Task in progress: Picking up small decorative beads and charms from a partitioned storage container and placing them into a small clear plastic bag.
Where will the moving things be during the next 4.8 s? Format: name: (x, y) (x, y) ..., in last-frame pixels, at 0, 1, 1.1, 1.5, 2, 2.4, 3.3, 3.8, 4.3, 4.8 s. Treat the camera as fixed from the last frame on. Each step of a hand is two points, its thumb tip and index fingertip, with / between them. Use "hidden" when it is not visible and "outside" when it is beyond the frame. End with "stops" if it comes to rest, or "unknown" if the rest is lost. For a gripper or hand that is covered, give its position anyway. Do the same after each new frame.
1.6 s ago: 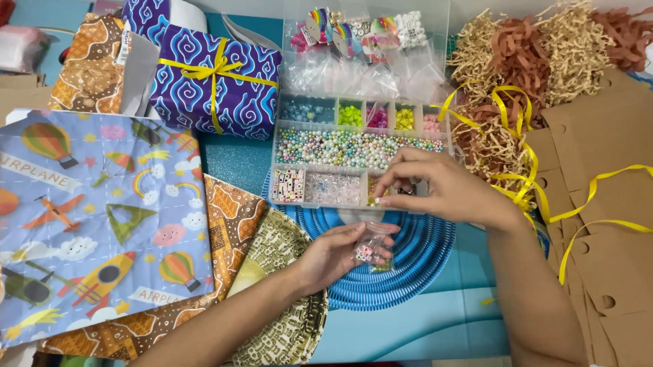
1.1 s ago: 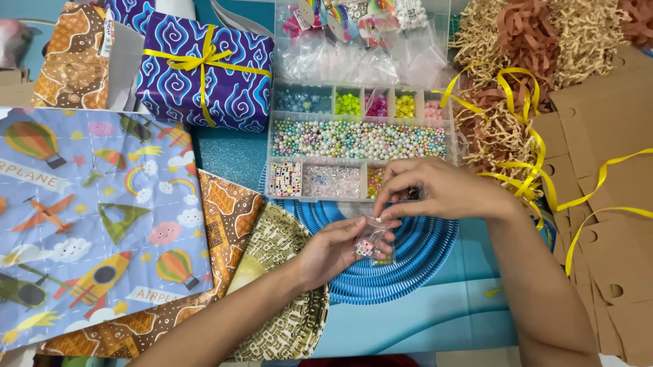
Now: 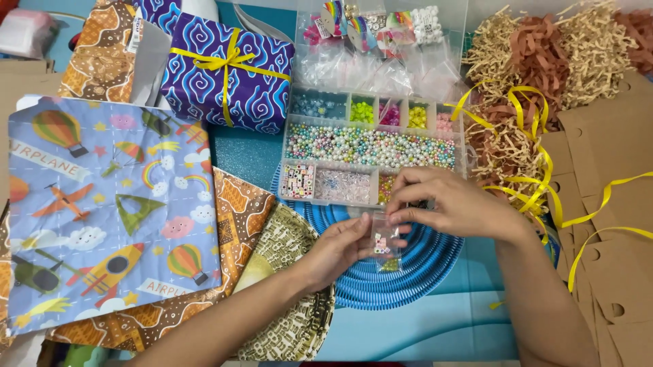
left hand: (369, 215)/(398, 224) (376, 219)/(401, 230) (377, 220)/(401, 231) (378, 225)/(403, 235) (376, 223)/(402, 233) (376, 223)/(402, 233) (383, 224)/(415, 225) stops
right hand: (390, 217)/(390, 218) (318, 190)/(285, 189) (324, 190)/(294, 191) (320, 187)/(296, 193) (322, 176)/(294, 169) (314, 173)/(286, 165) (312, 185)/(306, 190) (310, 182)/(299, 175) (311, 187)/(301, 187) (311, 186)/(308, 185)

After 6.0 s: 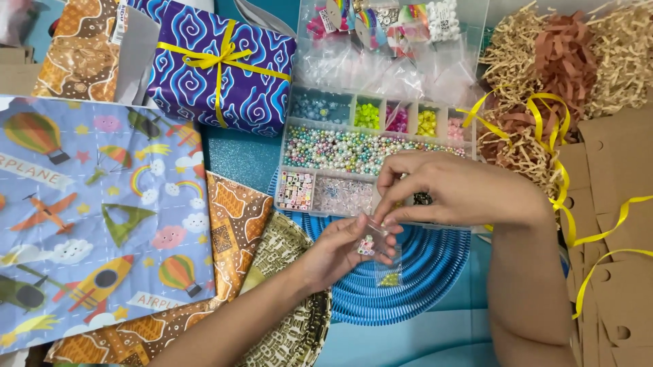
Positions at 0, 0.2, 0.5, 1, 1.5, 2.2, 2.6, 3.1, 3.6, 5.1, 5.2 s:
small clear bag with letter beads: (371, 241) (371, 239) (376, 246) (378, 250) (377, 253) (381, 253) (398, 238) (401, 262) (409, 250) (401, 254) (403, 255)
left hand: (366, 219)/(394, 234) (367, 218)/(393, 233) (377, 224)/(406, 238) (380, 232)/(409, 244) (379, 233)/(405, 243) (375, 230)/(402, 244) (383, 221)/(412, 209) (394, 253)/(407, 247) (396, 254)/(397, 250) (401, 253)/(395, 246) (399, 256)/(391, 250)
right hand: (391, 224)/(378, 225) (391, 227)/(385, 225) (365, 191)/(361, 185) (298, 209)/(288, 201) (295, 195)/(295, 190) (403, 246)/(404, 245) (491, 186)/(479, 159) (409, 249)/(406, 239) (418, 245)/(420, 235) (417, 235)/(418, 226) (419, 236)/(421, 226)

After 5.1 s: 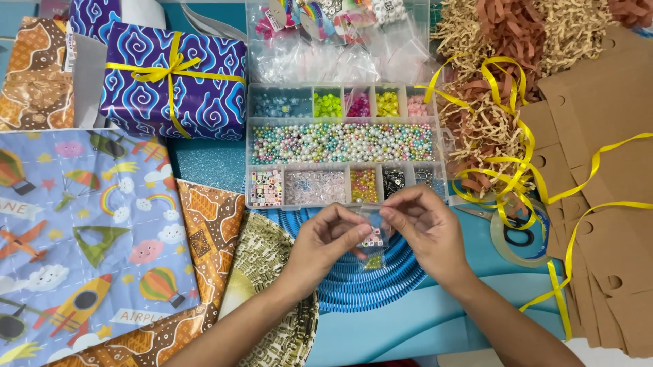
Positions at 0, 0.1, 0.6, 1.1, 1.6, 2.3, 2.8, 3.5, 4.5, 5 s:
small clear bag with letter beads: (371, 230) (375, 231) (369, 230) (365, 231) (366, 237) (364, 238) (359, 257) (347, 262) stops
left hand: (371, 229)/(367, 224) (371, 233)/(365, 229) (381, 247)/(375, 229) (360, 225)/(357, 224) (367, 231)/(363, 226) (367, 227)/(359, 231) (320, 207)/(338, 205) (314, 205)/(332, 205) (341, 214)/(355, 207) (346, 232)/(358, 224)
right hand: (386, 210)/(386, 201) (388, 210)/(389, 201) (379, 217)/(382, 207) (380, 220)/(378, 213) (377, 227)/(375, 224) (372, 231)/(373, 223) (369, 249)/(363, 237) (359, 236)/(352, 230) (372, 233)/(364, 226) (415, 84)/(409, 69)

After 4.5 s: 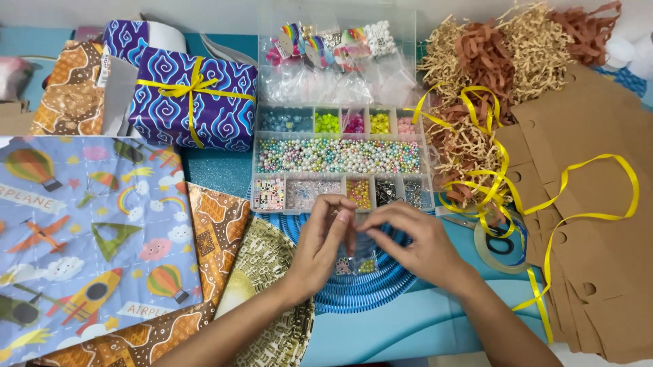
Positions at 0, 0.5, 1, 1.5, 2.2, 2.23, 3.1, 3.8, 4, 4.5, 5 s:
small empty clear plastic bag: hidden hidden (398, 87) (353, 194) (353, 233) (353, 233) (348, 232) (349, 234) (353, 232) stops
left hand: (340, 214)/(353, 209) (344, 232)/(355, 226) (340, 228)/(350, 224) (366, 253)/(341, 195) (367, 254)/(355, 208) (366, 253)/(355, 208) (366, 253)/(350, 218) (353, 231)/(347, 230) (350, 230)/(354, 221) stops
right hand: (368, 233)/(361, 226) (406, 106)/(401, 93) (395, 94)/(405, 70) (369, 203)/(372, 197) (358, 231)/(350, 225) (358, 231)/(350, 225) (363, 230)/(362, 222) (361, 229)/(357, 219) (362, 230)/(361, 218) (365, 231)/(365, 222) (361, 230)/(356, 218)

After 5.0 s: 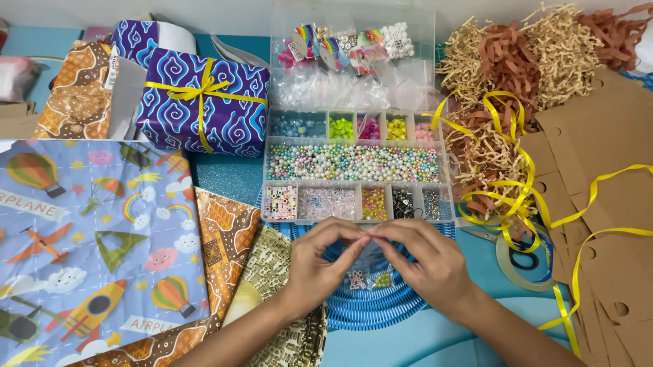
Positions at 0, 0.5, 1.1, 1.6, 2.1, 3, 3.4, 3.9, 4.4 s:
small empty clear plastic bag: (370, 248) (370, 249) (370, 249) (369, 247) (361, 244) (368, 257) (362, 262) (362, 259) (364, 247)
left hand: (367, 243)/(368, 237) (364, 240)/(362, 232) (369, 248)/(368, 235) (367, 243)/(367, 232) (366, 246)/(350, 226) (373, 249)/(370, 246) (373, 260)/(364, 262) (364, 256)/(361, 257) (367, 256)/(369, 258)
right hand: (377, 243)/(373, 230) (379, 243)/(384, 238) (376, 249)/(377, 234) (375, 250)/(374, 234) (368, 250)/(368, 236) (382, 253)/(388, 249) (376, 258)/(394, 264) (380, 254)/(371, 251) (375, 245)/(372, 237)

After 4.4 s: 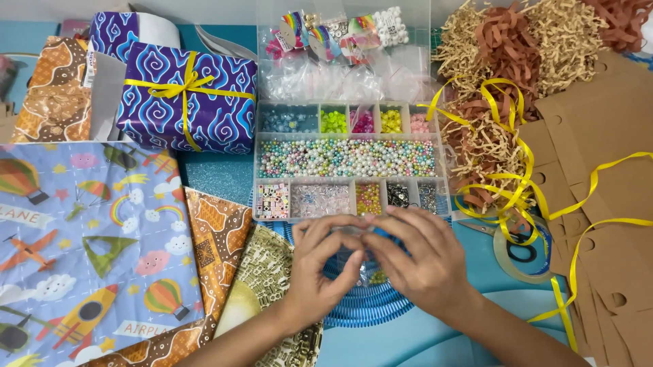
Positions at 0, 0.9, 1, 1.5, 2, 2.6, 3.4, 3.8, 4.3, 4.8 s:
small empty clear plastic bag: (359, 245) (369, 246) (366, 246) (361, 248) (367, 250) (368, 270) stops
left hand: (362, 254)/(364, 256) (373, 262)/(381, 236) (375, 266)/(376, 235) (377, 257)/(369, 230) (377, 260)/(376, 231) (370, 273)/(390, 246) (367, 266)/(385, 240) stops
right hand: (370, 243)/(367, 234) (377, 253)/(369, 249) (375, 253)/(365, 252) (366, 251)/(371, 243) (364, 254)/(376, 247) (343, 174)/(332, 174) (393, 130)/(383, 151) (355, 155)/(340, 153) (407, 150)/(398, 167) (356, 161)/(335, 155)

